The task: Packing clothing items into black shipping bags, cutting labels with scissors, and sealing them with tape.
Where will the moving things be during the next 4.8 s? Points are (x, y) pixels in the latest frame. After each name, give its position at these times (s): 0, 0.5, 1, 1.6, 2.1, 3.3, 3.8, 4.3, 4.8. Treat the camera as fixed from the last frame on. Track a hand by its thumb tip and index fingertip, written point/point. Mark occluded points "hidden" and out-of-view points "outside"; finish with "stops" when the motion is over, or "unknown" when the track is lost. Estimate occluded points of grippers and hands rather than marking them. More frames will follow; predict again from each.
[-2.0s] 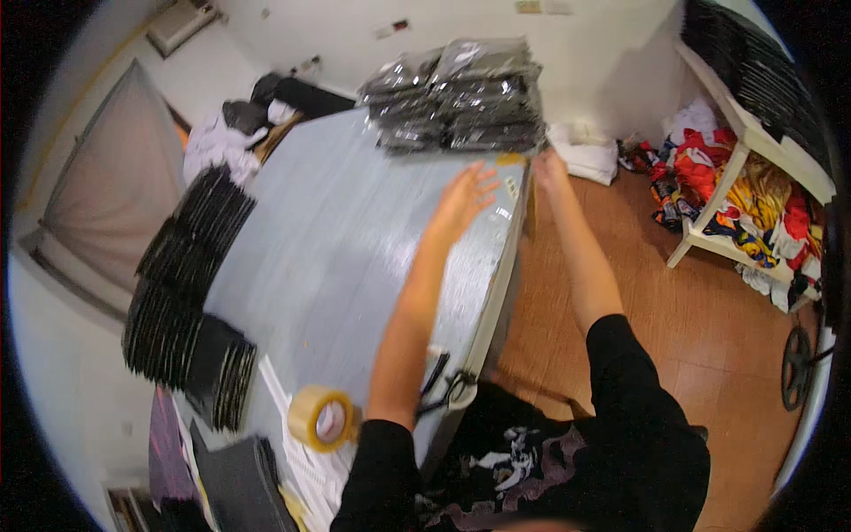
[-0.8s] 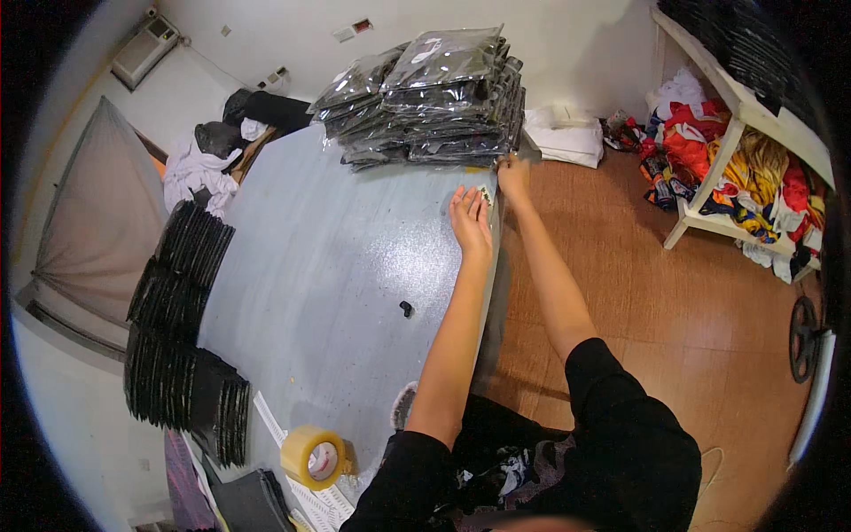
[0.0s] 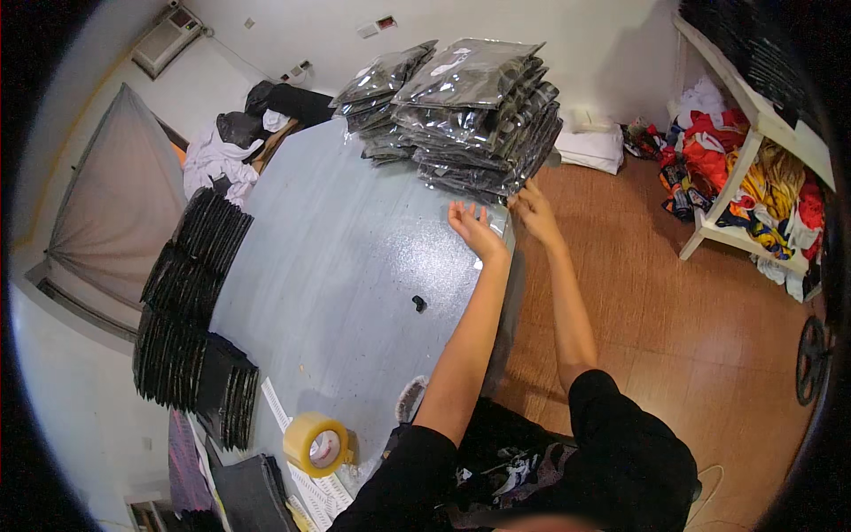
stack of camouflage shirts in clear bags: (479, 125) (467, 155) (467, 158) (460, 176) (406, 220) (423, 223) (402, 237) stops
camouflage shirt in a clear bag: (468, 73) (448, 105) (448, 109) (433, 132) (365, 186) (400, 167) (378, 192) stops
left hand: (463, 205)/(455, 198) (459, 227)/(436, 223) (466, 215)/(436, 217) (467, 241)/(441, 238) (417, 290)/(396, 286) (325, 185)/(311, 172) (264, 342)/(248, 330) (261, 492)/(251, 497) (267, 486)/(256, 475)
right hand: (512, 199)/(511, 200) (503, 245)/(504, 245) (530, 179)/(530, 172) (526, 201)/(520, 194) (481, 226)/(477, 219) (502, 229)/(514, 216) (409, 332)/(391, 322) (422, 288)/(409, 274) (415, 296)/(401, 289)

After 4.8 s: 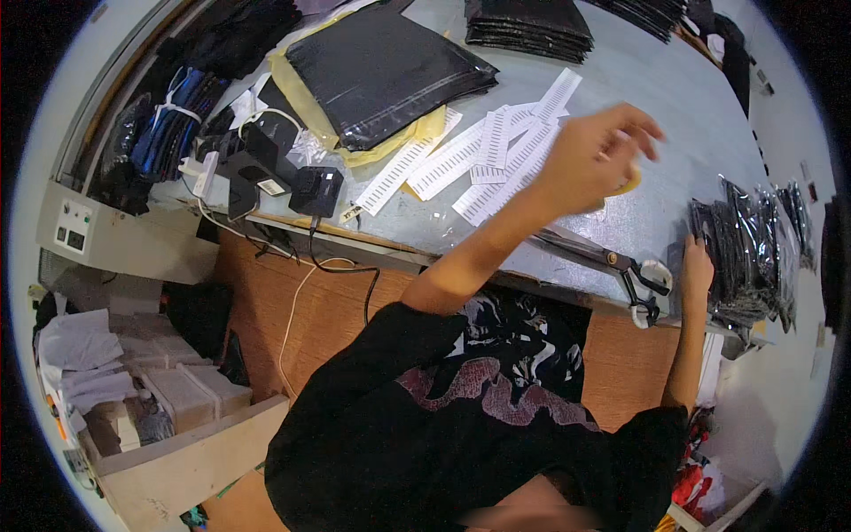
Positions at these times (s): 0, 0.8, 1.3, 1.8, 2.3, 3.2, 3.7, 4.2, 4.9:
roll of yellowish packing tape: (625, 180) (625, 180) (625, 180) (602, 169) (610, 160) (540, 51) stops
left hand: (636, 146)/(654, 138) (553, 143)/(559, 136) (558, 151)/(564, 143) (566, 158)/(558, 132) (589, 182)/(579, 143) (546, 82)/(511, 51) (537, 102)/(519, 70) (523, 88)/(517, 70) (523, 88)/(521, 72)
right hand: (690, 254)/(693, 241) (362, 176)/(341, 153) (353, 190)/(341, 185) (345, 209)/(335, 202) (393, 214)/(388, 210) (546, 170)/(543, 163) (472, 58)/(467, 56) (437, 78)/(458, 67) (445, 58)/(455, 62)

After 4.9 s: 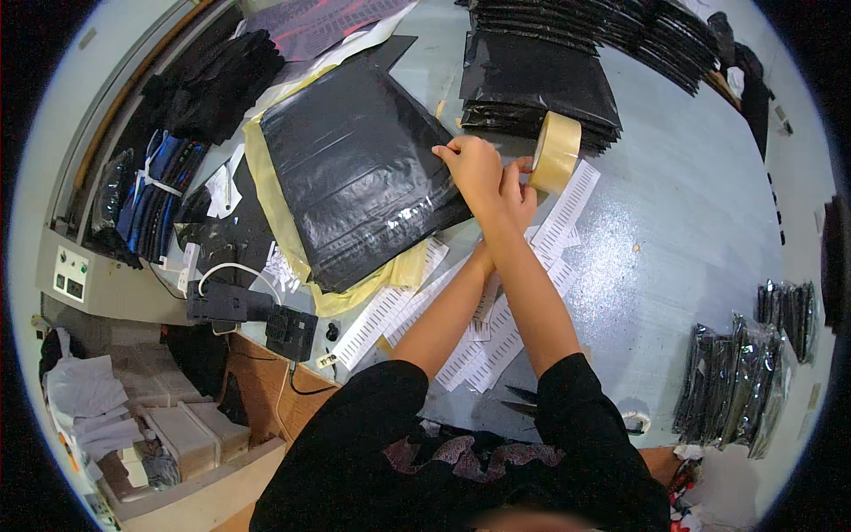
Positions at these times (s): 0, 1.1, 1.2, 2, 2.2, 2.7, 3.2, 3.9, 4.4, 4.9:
black plastic shipping bag: (362, 176) (353, 169) (357, 167) (352, 170) (347, 172) (348, 171) (347, 170) (341, 167) (350, 166) (352, 161)
right hand: (437, 149)/(449, 153) (444, 143)/(437, 148) (446, 144)/(439, 147) (438, 150)/(432, 151) (435, 156)/(429, 150) (436, 165)/(437, 149) (426, 186)/(421, 173) (410, 214)/(418, 182) (432, 188)/(433, 179) (425, 155)/(426, 126)

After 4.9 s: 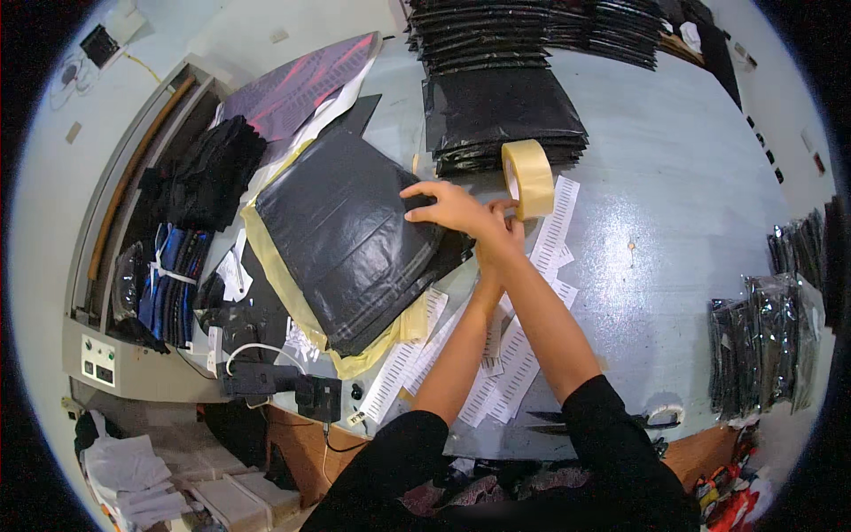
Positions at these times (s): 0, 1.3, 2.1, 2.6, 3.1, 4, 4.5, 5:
camouflage shirt in a clear bag: (802, 340) (802, 340) (802, 340) (802, 340) (802, 340) (797, 341) (712, 350) (633, 381)
roll of yellowish packing tape: (528, 178) (536, 182) (537, 193) stops
black plastic shipping bag: (348, 233) (679, 214) (663, 233) (662, 231) (667, 230) (690, 240) stops
left hand: (517, 219)/(515, 204) (555, 236)/(567, 220) (630, 276)/(626, 242) (634, 271)/(630, 235) (632, 271)/(627, 238) (766, 353)/(763, 376) (723, 318)/(721, 328) (702, 387)/(690, 379)
right hand: (412, 213)/(407, 185) (712, 266)/(713, 245) (662, 265)/(677, 248) (635, 266)/(651, 243) (636, 267)/(660, 249) (792, 405)/(797, 407) (658, 464)/(666, 442) (681, 475)/(662, 416)

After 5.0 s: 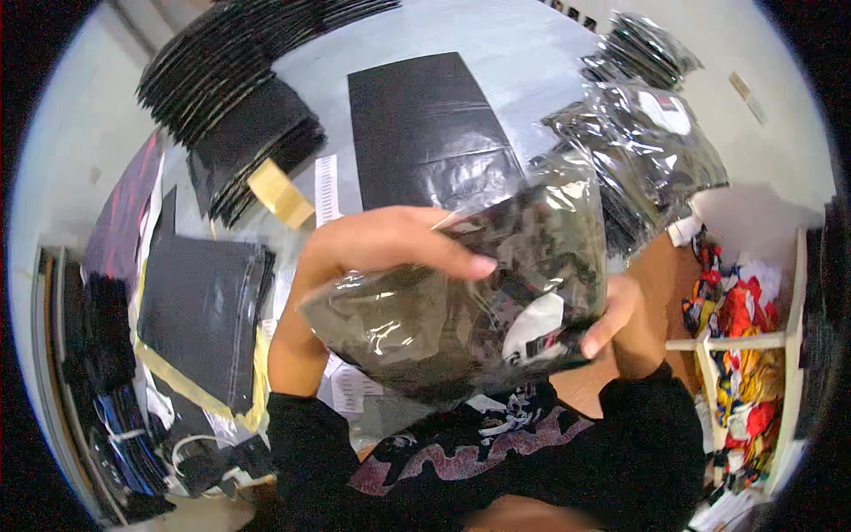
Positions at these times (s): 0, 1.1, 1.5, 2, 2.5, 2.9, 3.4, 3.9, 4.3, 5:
camouflage shirt in a clear bag: (472, 286) (471, 295) (499, 243) (479, 205) (462, 225) (459, 202) hidden hidden hidden hidden
black plastic shipping bag: (428, 136) (423, 135) (418, 134) (401, 134) (417, 136) (427, 130) (435, 130) (423, 125) (426, 126) (425, 133)
left hand: (489, 255)/(498, 251) (398, 197)/(422, 176) (394, 195)/(408, 173) (445, 278)/(469, 245) (488, 262)/(486, 238) (478, 244)/(471, 220) (482, 242)/(464, 204) (484, 248)/(464, 208) (487, 242)/(466, 203) (383, 193)/(366, 153)
right hand: (585, 346)/(524, 300) (543, 289)/(511, 272) (537, 255)/(520, 231) (524, 230)/(492, 218) (508, 240)/(483, 232) (469, 218)/(456, 210) (447, 131)/(438, 128) (419, 102)/(410, 100) (428, 153)/(424, 149) (511, 155)/(496, 122)

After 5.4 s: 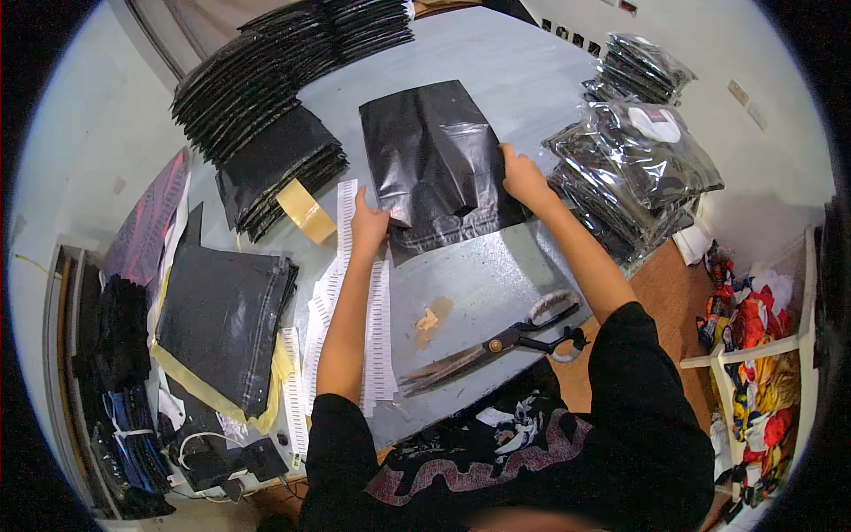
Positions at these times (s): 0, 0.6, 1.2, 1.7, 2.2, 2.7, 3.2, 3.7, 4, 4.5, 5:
black plastic shipping bag: (433, 162) (451, 197) (449, 222) (446, 211) (453, 214) (450, 217) (456, 218) (451, 220) (457, 217) (455, 216) (453, 211)
left hand: (387, 209)/(362, 185) (385, 262)/(383, 259) (383, 109)/(404, 98) (354, 147)/(366, 137) (396, 122)/(420, 111) (397, 126)/(414, 118) (387, 126)/(408, 116) (395, 124)/(415, 116) (383, 133)/(401, 121) (395, 128)/(406, 115) (412, 121)/(411, 110)
right hand: (509, 172)/(503, 151) (545, 241)/(543, 244) (456, 88)/(438, 91) (516, 111)/(491, 103) (473, 111)/(441, 107) (474, 105)/(450, 105) (471, 103)/(446, 109) (467, 106)/(448, 110) (496, 106)/(482, 101) (481, 105)/(474, 99) (451, 108)/(451, 110)

